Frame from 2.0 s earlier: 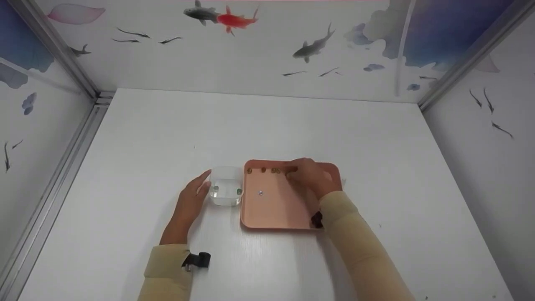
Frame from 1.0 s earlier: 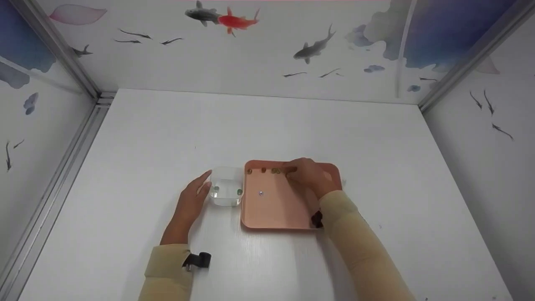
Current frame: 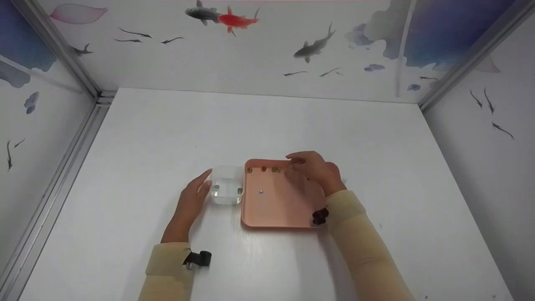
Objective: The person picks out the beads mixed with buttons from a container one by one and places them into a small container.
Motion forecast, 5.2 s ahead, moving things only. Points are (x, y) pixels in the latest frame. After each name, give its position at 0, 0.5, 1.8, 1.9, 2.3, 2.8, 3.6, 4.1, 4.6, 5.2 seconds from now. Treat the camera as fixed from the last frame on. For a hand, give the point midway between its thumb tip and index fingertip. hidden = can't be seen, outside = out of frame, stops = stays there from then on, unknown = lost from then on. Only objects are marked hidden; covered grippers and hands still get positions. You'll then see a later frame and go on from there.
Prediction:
small greenish glass bead: (289, 165) (292, 158) (289, 152) (287, 152) (283, 154) (275, 157) (262, 162) (253, 165) (244, 168) (235, 171)
right hand: (293, 163) (295, 155) (296, 147) (294, 148) (290, 149) (282, 152) (268, 156) (258, 160) (249, 163) (239, 168)

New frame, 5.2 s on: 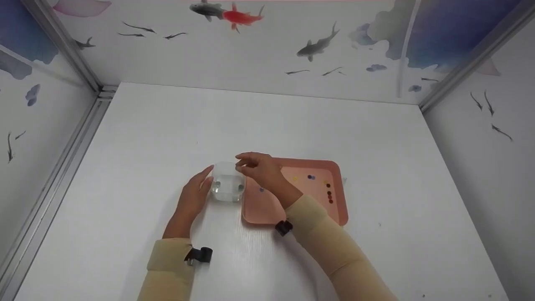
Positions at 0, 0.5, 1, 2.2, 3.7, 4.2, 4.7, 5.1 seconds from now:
small greenish glass bead: (238, 167) (233, 171) (231, 174) (228, 197) stops
right hand: (241, 164) (236, 168) (233, 172) (230, 177) (247, 169) (254, 168) (261, 165) (266, 163)

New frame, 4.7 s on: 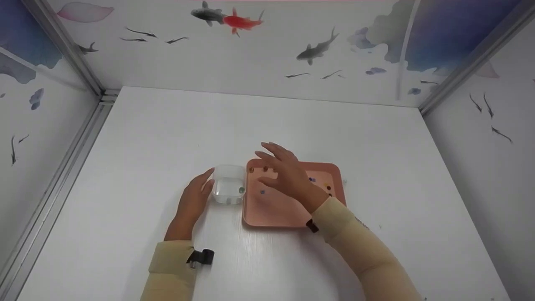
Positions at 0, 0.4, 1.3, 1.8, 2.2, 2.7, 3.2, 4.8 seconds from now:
right hand: (261, 167) (266, 166) (279, 159) (286, 152) (289, 148) (292, 148) (291, 152) (283, 171)

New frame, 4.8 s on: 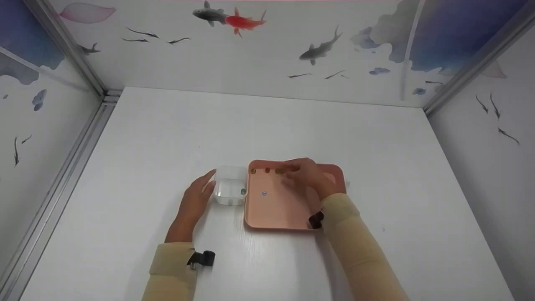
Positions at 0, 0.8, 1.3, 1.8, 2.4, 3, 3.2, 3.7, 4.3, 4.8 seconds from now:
small yellow-green glass bead: (282, 171) (282, 171) (282, 173) (282, 173) (282, 172) (281, 170) (282, 170) (282, 166) (281, 160) (279, 159)
right hand: (286, 172) (285, 173) (287, 174) (285, 174) (285, 174) (285, 170) (286, 169) (285, 163) (285, 156) (285, 155)

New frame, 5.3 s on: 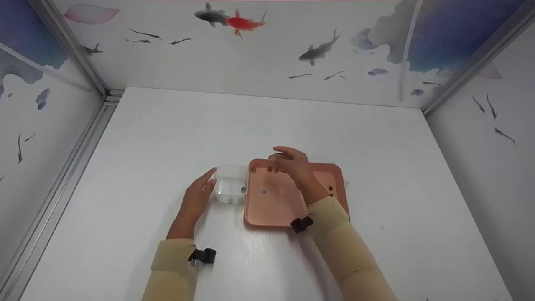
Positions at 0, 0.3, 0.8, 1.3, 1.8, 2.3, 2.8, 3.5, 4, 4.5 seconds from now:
small yellow-green glass bead: (272, 159) (265, 160) (258, 163) (252, 164) (245, 168) (238, 171) (233, 173) (230, 177) (228, 181) (228, 185)
right hand: (278, 154) (272, 156) (264, 157) (257, 160) (249, 164) (241, 166) (237, 170) (233, 175) (231, 179) (231, 182)

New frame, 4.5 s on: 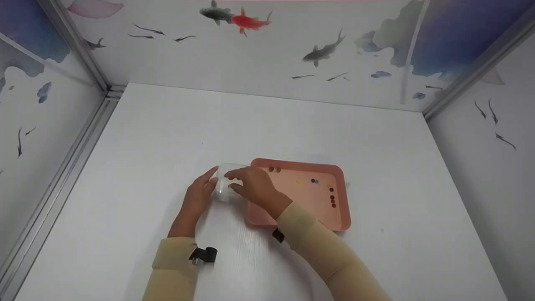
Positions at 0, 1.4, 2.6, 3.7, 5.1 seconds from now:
right hand: (233, 181) (247, 174) (263, 173) (271, 168) (280, 161)

